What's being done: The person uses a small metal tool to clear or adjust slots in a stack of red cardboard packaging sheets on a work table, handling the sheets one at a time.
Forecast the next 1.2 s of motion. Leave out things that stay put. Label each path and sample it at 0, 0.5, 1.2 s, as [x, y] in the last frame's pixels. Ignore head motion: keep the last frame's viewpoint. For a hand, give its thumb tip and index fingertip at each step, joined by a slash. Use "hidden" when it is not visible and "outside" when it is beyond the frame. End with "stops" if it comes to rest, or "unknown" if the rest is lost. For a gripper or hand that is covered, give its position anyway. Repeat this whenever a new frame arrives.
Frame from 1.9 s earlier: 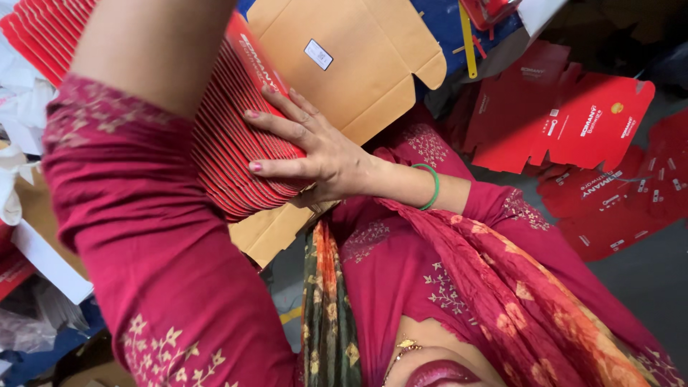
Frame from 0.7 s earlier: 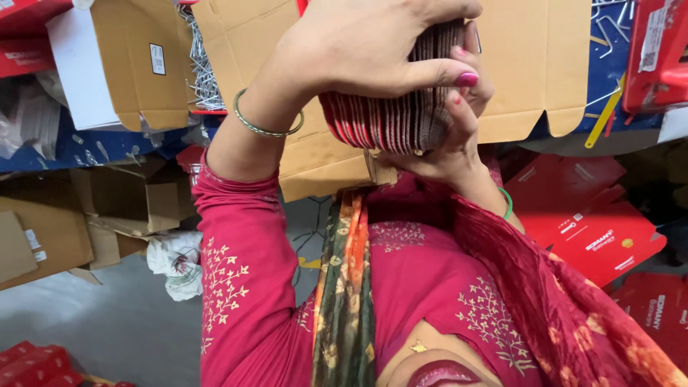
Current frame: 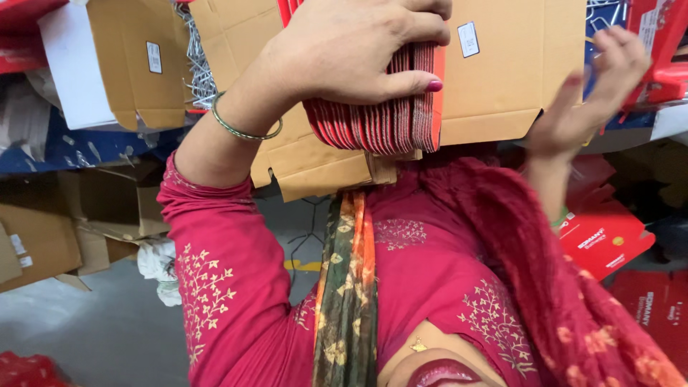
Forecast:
right hand: [570, 79]/[595, 47] [609, 45]/[612, 33] [581, 44]/[577, 34]

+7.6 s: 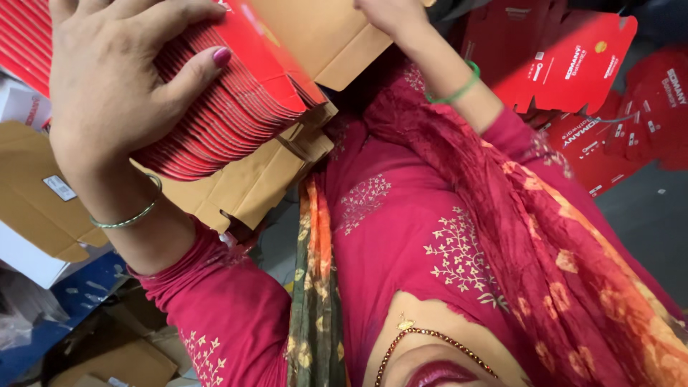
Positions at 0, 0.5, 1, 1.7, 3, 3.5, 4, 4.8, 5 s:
stack of red cardboard sheets: [161, 65] [165, 83] [161, 87] [143, 84] [105, 64] [97, 71] [112, 67] [135, 60] [130, 65]
brown-backed die-cut cardboard sheet: [323, 27] [323, 27] [323, 27] outside hidden hidden hidden hidden hidden
left hand: [195, 69]/[194, 30] [206, 61]/[184, 29] [216, 66]/[197, 19] [199, 64]/[188, 18] [206, 78]/[177, 10] [201, 84]/[177, 22] [214, 77]/[184, 16] [215, 67]/[188, 16] [211, 67]/[185, 17]

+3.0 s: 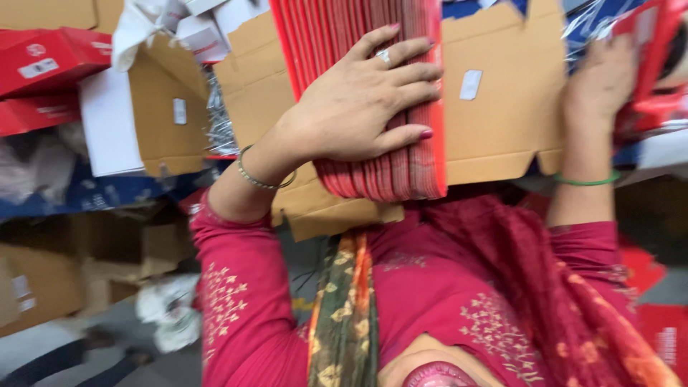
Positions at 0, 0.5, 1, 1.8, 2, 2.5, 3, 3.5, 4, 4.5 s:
stack of red cardboard sheets: [363, 86] [349, 84] [362, 89] [378, 95] [373, 95] [386, 90] [425, 99] [376, 89] [366, 99] [362, 107]
brown-backed die-cut cardboard sheet: [500, 97] [500, 97] [500, 97] [500, 97] [500, 97] [500, 97] [500, 97] [500, 97] [500, 97] [507, 133]
small metal hex key: hidden hidden [477, 96] [480, 100] [480, 100] [480, 100] [480, 100] [467, 114] stops
left hand: [423, 135]/[430, 90] [413, 135]/[420, 94] [426, 137]/[432, 96] [436, 134]/[434, 97] [434, 132]/[433, 97] [436, 142]/[437, 106] [431, 150]/[444, 115] [415, 139]/[422, 104] [411, 133]/[420, 103] [406, 128]/[413, 96]
right hand: [587, 66]/[586, 60] [515, 81]/[511, 74] [490, 97]/[486, 92] outside outside/[686, 93] outside/[678, 91] unknown

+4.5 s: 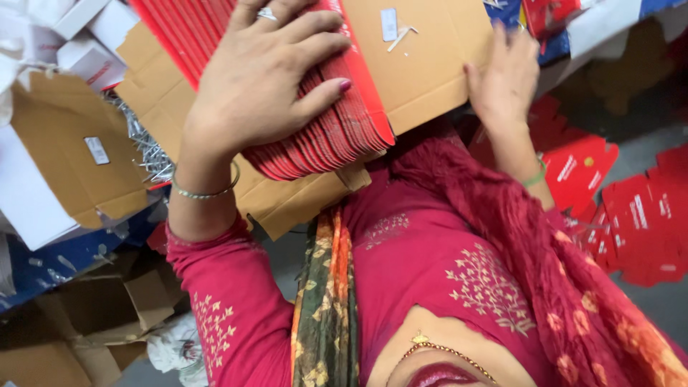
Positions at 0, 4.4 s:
stack of red cardboard sheets: [279, 70] [300, 77]
left hand: [335, 77]/[331, 38] [346, 73]/[351, 37]
right hand: [463, 64]/[489, 28] [442, 32]/[445, 29]

